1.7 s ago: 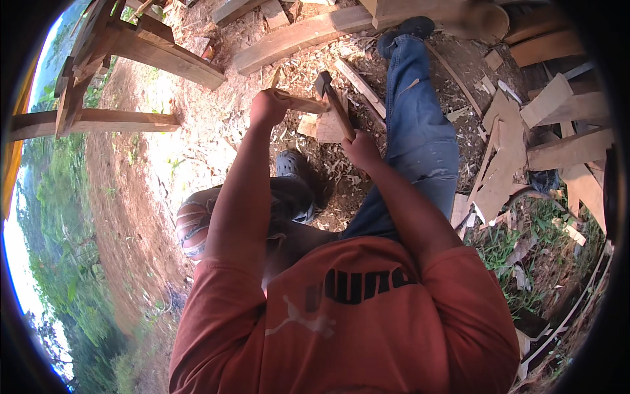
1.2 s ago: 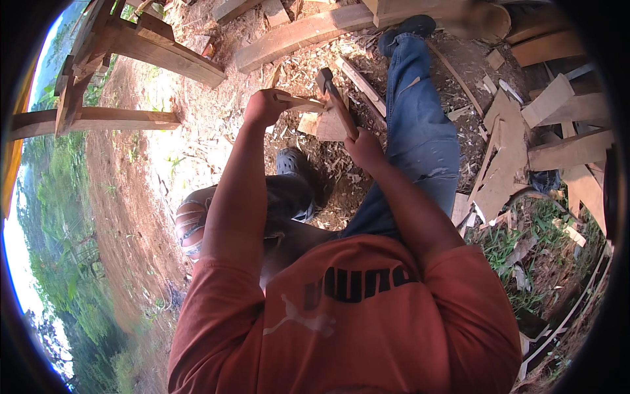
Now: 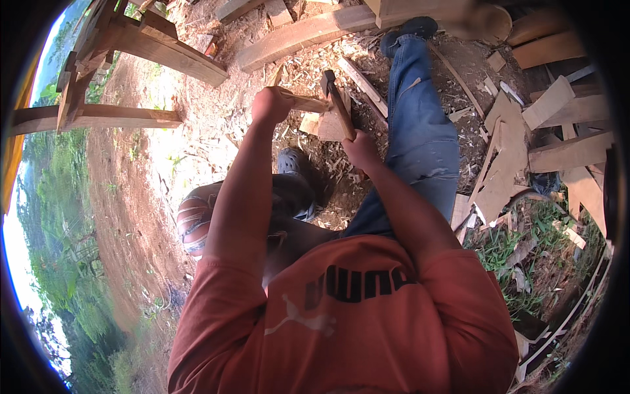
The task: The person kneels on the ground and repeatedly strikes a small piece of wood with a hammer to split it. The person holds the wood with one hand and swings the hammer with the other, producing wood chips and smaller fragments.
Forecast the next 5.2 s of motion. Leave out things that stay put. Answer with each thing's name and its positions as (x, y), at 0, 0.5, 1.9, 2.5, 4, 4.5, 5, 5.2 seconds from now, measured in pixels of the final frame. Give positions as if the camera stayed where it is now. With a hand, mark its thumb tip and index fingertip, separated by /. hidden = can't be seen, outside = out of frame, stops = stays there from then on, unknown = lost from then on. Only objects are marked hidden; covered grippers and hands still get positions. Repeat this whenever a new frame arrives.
hatchet with wooden handle: (340, 105) (335, 107) (339, 119) (338, 113) (334, 112) (343, 111) (341, 106) (348, 88)
right hand: (344, 139)/(348, 137) (342, 141)/(348, 137) (347, 148)/(354, 146) (345, 144)/(350, 143) (345, 144)/(351, 141) (345, 144)/(348, 144) (345, 142)/(347, 143) (342, 125)/(344, 128)

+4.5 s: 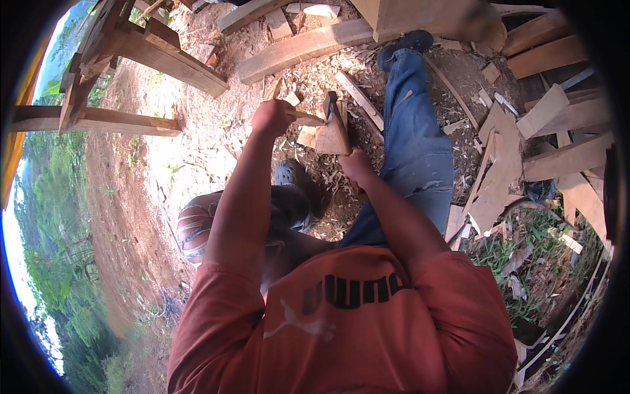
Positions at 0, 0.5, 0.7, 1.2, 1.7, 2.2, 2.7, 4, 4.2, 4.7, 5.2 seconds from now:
hatchet with wooden handle: (339, 124) (338, 120) (344, 101) (330, 107) (334, 109) (345, 107) (332, 115) (338, 109) (337, 115) (349, 107) (342, 126)
left hand: (294, 118)/(292, 112) (294, 119)/(293, 114) (289, 119)/(287, 115) (290, 119)/(288, 113) (289, 119)/(284, 116) (288, 117)/(283, 115) (286, 118)/(280, 117) (290, 118)/(281, 116) (288, 118)/(279, 117) (294, 116)/(284, 114) (304, 108)/(295, 106)
right hand: (341, 157)/(344, 157) (341, 154)/(343, 155) (338, 138)/(340, 140) (333, 142)/(337, 137) (337, 143)/(340, 142) (341, 144)/(344, 146) (336, 150)/(341, 147) (336, 145)/(338, 147) (334, 152)/(337, 153) (344, 144)/(346, 148) (341, 160)/(344, 165)

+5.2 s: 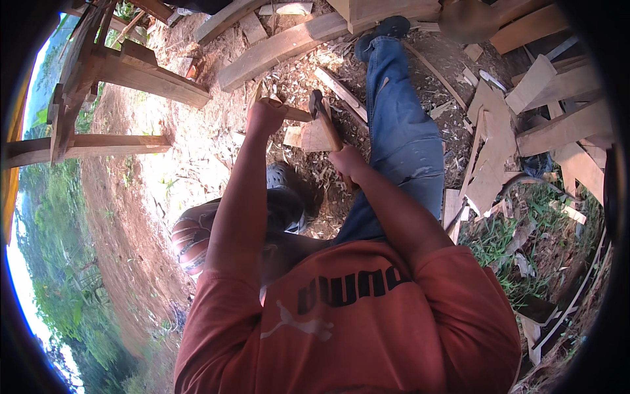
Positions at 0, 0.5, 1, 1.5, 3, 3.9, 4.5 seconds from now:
hatchet with wooden handle: (328, 122) (320, 108) (321, 108) (321, 113) (322, 100) (319, 105) (324, 106)
left hand: (287, 109)/(278, 108) (282, 108)/(274, 106) (276, 112)/(266, 111) (272, 110)/(264, 111) (278, 107)/(270, 110) stops
right hand: (331, 156)/(334, 162) (326, 144)/(332, 145) (327, 145)/(330, 146) (328, 149)/(332, 152) (325, 142)/(329, 143) stops

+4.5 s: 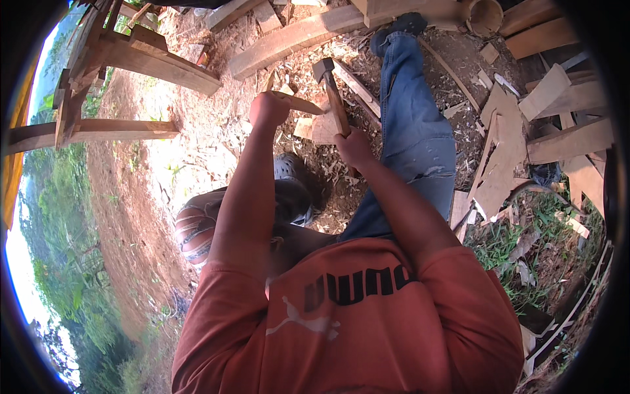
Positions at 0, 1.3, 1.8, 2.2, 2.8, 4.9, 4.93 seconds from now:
hatchet with wooden handle: (335, 98) (332, 95) (333, 94) (340, 96) (327, 101) (332, 117) (330, 117)

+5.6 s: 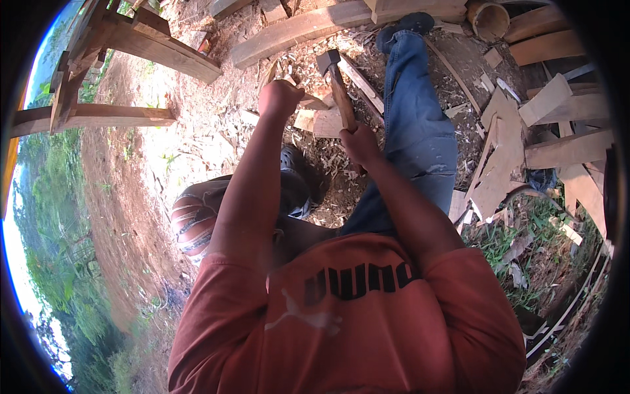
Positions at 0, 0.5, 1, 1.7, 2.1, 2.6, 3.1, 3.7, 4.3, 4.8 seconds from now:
hatchet with wooden handle: (340, 92) (339, 98) (336, 106) (338, 100) (348, 109) (347, 112) (346, 105) (341, 93) (351, 84) (352, 82)

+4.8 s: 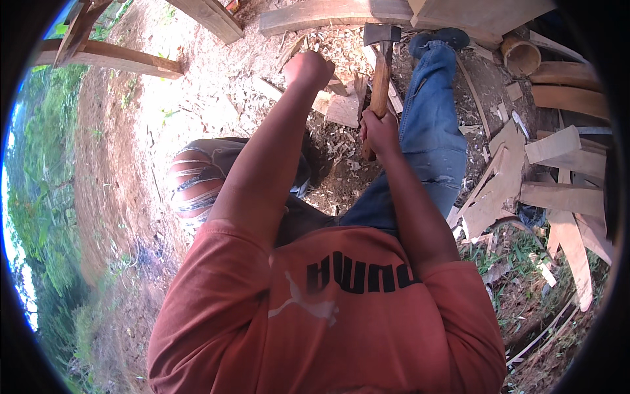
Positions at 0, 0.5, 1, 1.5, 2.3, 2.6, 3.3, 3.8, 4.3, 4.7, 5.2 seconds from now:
hatchet with wooden handle: (381, 75) (378, 75) (378, 80) (370, 84) (383, 83) (359, 106) (375, 84) (383, 78) (383, 78) (371, 89) (378, 80)
right hand: (363, 113)/(363, 120) (362, 113)/(363, 121) (361, 120)/(360, 127) (357, 125)/(357, 127) (366, 118)/(366, 126) (356, 135)/(359, 143) (363, 120)/(363, 129) (366, 114)/(367, 124) (364, 115)/(365, 122) (363, 125)/(362, 129) (363, 116)/(362, 125)

